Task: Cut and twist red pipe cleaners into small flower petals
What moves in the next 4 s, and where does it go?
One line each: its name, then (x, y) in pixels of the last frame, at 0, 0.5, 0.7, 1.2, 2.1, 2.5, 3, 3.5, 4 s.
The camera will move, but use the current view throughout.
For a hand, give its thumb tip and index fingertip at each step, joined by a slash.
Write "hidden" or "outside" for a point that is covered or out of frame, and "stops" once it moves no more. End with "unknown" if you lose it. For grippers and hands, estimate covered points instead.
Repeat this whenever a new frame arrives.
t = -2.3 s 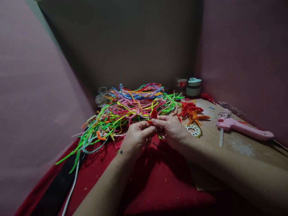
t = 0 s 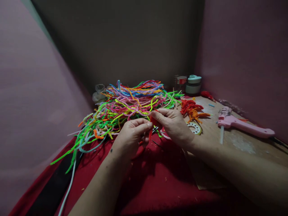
red pipe cleaner petal: (153, 121) (151, 118) (150, 119) (148, 121) (147, 127) (148, 129) (148, 127) (151, 118) (153, 117)
left hand: (154, 125)/(150, 131) (150, 120)/(147, 120) (150, 121)/(149, 122) (149, 126)/(147, 128) (149, 121)/(148, 124) (148, 121)/(148, 124) (147, 119)/(148, 121) (153, 124)/(149, 127) (152, 123)/(149, 124)
right hand: (151, 112)/(159, 125) (149, 119)/(152, 123) (149, 121)/(152, 124) (149, 126)/(151, 127) (144, 133)/(151, 135) (147, 134)/(152, 136) (146, 132)/(152, 135) (150, 122)/(155, 126) (151, 122)/(151, 120)

